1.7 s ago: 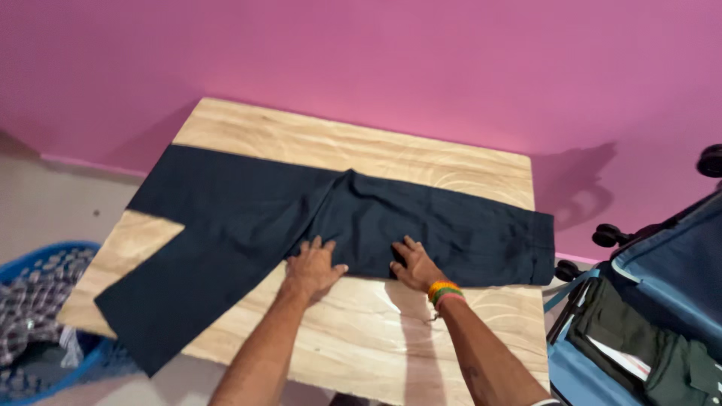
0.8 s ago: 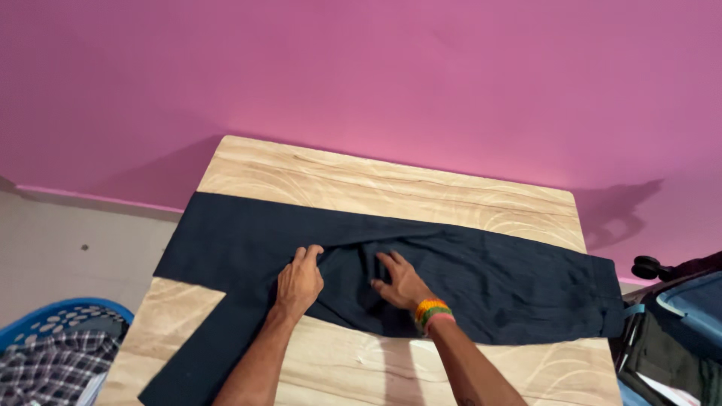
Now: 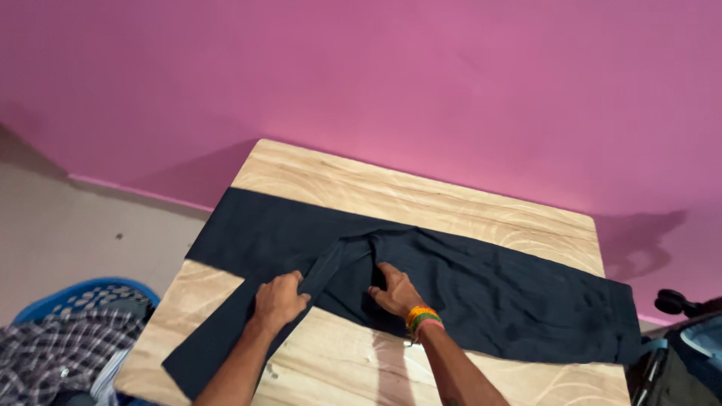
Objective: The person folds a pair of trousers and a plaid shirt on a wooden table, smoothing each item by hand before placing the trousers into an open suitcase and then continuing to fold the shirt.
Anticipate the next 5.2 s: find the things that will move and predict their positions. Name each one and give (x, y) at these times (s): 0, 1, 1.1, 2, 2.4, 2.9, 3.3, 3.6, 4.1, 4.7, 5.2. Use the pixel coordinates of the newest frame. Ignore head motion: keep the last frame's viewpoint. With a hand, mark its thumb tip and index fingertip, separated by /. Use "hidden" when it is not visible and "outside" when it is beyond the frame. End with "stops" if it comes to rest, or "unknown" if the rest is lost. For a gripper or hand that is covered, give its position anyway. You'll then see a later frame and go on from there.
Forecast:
dark navy trousers: (400, 282) (414, 273) (408, 270) (387, 275) (393, 277) (387, 269) (390, 271) (386, 275) (382, 273) (401, 284) (401, 284)
left hand: (307, 297)/(300, 277) (242, 227)/(254, 211) (231, 205)/(243, 196) (229, 205)/(238, 213) (236, 213)/(231, 214) (205, 235)/(204, 231) (232, 210)/(229, 197) (273, 210)/(278, 192) (259, 202)/(262, 185) (310, 258)/(328, 223) (372, 268)/(388, 236)
right hand: (371, 288)/(381, 262) (338, 196)/(346, 204) (340, 195)/(347, 199) (291, 236)/(295, 233) (277, 234)/(286, 232) (266, 242)/(282, 239) (308, 236)/(318, 219) (311, 239)/(324, 211) (290, 244)/(307, 215) (377, 251)/(405, 235) (373, 260)/(391, 236)

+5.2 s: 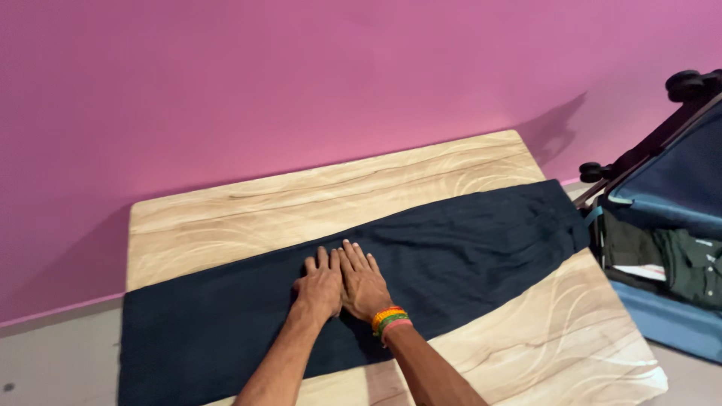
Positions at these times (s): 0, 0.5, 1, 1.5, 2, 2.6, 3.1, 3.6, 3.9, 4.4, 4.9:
dark navy trousers: (372, 289) (372, 289) (372, 289) (372, 289) (372, 289) (372, 289) (371, 286) (389, 284) stops
left hand: (337, 292)/(337, 248) (351, 287)/(351, 240) (382, 307)/(360, 244) (421, 319)/(406, 242) (396, 316)/(369, 240) (306, 333)/(294, 259) (309, 322)/(301, 268) (218, 331)/(192, 288) (185, 313)/(161, 289) (214, 349)/(217, 280) (236, 356)/(233, 270)
right hand: (335, 282)/(340, 247) (392, 247)/(403, 217) (460, 241)/(477, 215) (477, 238)/(492, 210) (404, 263)/(406, 227) (325, 308)/(333, 267) (380, 279)/(389, 247) (232, 328)/(229, 293) (254, 311)/(259, 273) (309, 303)/(318, 268) (288, 315)/(302, 278)

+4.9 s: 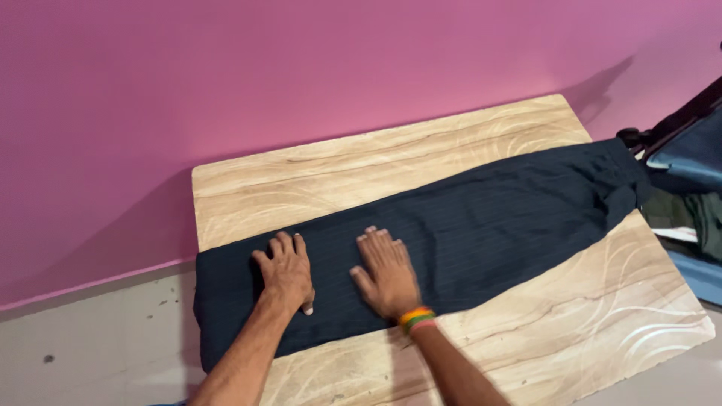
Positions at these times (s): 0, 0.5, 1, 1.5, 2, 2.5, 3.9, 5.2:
left hand: (307, 311)/(296, 231) (314, 316)/(318, 234) (451, 252)/(455, 207) (465, 245)/(460, 190) (485, 230)/(502, 181) (481, 253)/(492, 190) (445, 231)/(436, 197) (225, 284)/(204, 296)
right hand: (355, 271)/(364, 237) (369, 270)/(375, 237) (461, 252)/(467, 225) (511, 213)/(516, 192) (562, 182)/(570, 161) (557, 189)/(571, 164) (514, 213)/(519, 187) (330, 277)/(331, 235)

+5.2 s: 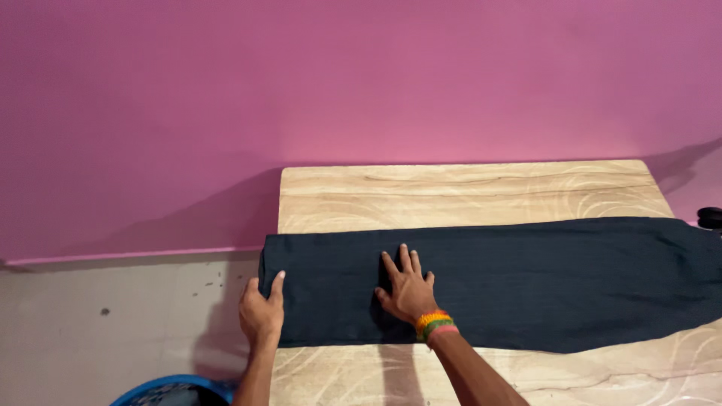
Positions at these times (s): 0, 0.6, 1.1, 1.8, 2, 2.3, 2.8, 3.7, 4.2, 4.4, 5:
dark navy trousers: (491, 286) (506, 289) (549, 287) (537, 282) (543, 283) (560, 294) (560, 294) (497, 286) (543, 285) (537, 283) (535, 285)
left hand: (283, 277)/(262, 283) (253, 269)/(244, 270) (409, 238)/(400, 233) (388, 329)/(374, 284) (383, 335)/(367, 275) (414, 334)/(394, 275) (415, 318)/(383, 260) (308, 282)/(296, 279) (418, 248)/(399, 223) (500, 260)/(481, 224) (430, 297)/(407, 265)
right hand: (378, 293)/(386, 253) (361, 319)/(364, 278) (437, 251)/(416, 258) (462, 300)/(468, 272) (464, 299)/(470, 270) (432, 301)/(437, 268) (420, 286)/(428, 257) (415, 302)/(412, 266) (447, 262)/(438, 259) (512, 236)/(483, 239) (511, 304)/(516, 286)

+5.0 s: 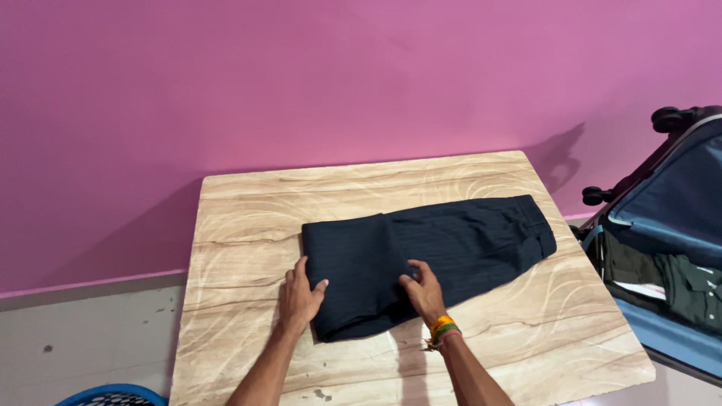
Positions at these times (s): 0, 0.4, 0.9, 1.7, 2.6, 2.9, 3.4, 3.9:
dark navy trousers: (423, 262) (424, 260) (398, 266) (389, 265) (389, 265) (383, 276) (375, 262) (405, 257)
left hand: (325, 281)/(302, 253) (327, 285)/(297, 258) (285, 296)/(261, 277) (286, 294)/(274, 249) (304, 306)/(267, 280) (281, 293)/(262, 289) (290, 231)/(290, 222) (439, 243)/(415, 213)
right hand: (401, 281)/(411, 265) (393, 286)/(397, 258) (376, 281)/(368, 259) (315, 266)/(322, 240) (366, 280)/(370, 255) (362, 290)/(359, 267) (334, 274)/(339, 255) (438, 229)/(428, 239)

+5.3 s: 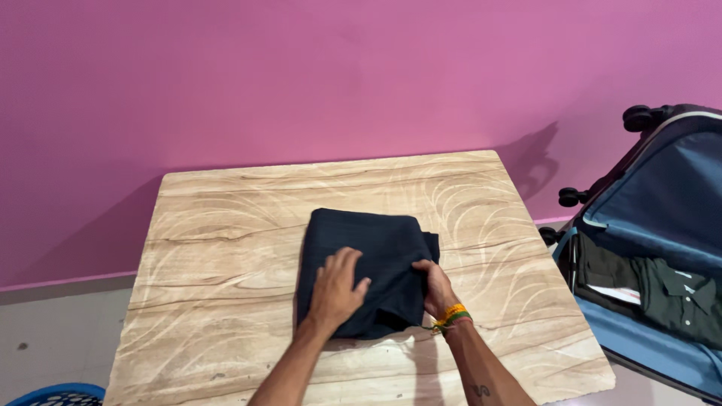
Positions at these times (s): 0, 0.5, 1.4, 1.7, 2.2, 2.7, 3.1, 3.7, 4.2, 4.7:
dark navy trousers: (367, 273) (384, 274) (380, 276) (380, 276) (380, 276) (380, 276) (386, 279) (396, 277) (470, 246) (557, 294)
left hand: (366, 278)/(355, 248) (379, 294)/(355, 257) (374, 303)/(358, 230) (367, 306)/(351, 230) (369, 304)/(342, 231) (375, 313)/(358, 279) (366, 331)/(340, 273) (380, 312)/(359, 260) (457, 198)/(462, 212) (573, 253)/(571, 255)
right hand: (414, 265)/(406, 262) (432, 270)/(448, 256) (394, 271)/(408, 247) (368, 255)/(379, 228) (390, 261)/(404, 235) (390, 286)/(405, 258) (430, 273)/(470, 250) (442, 260)/(449, 257) (422, 240)/(454, 210) (627, 308)/(671, 295)

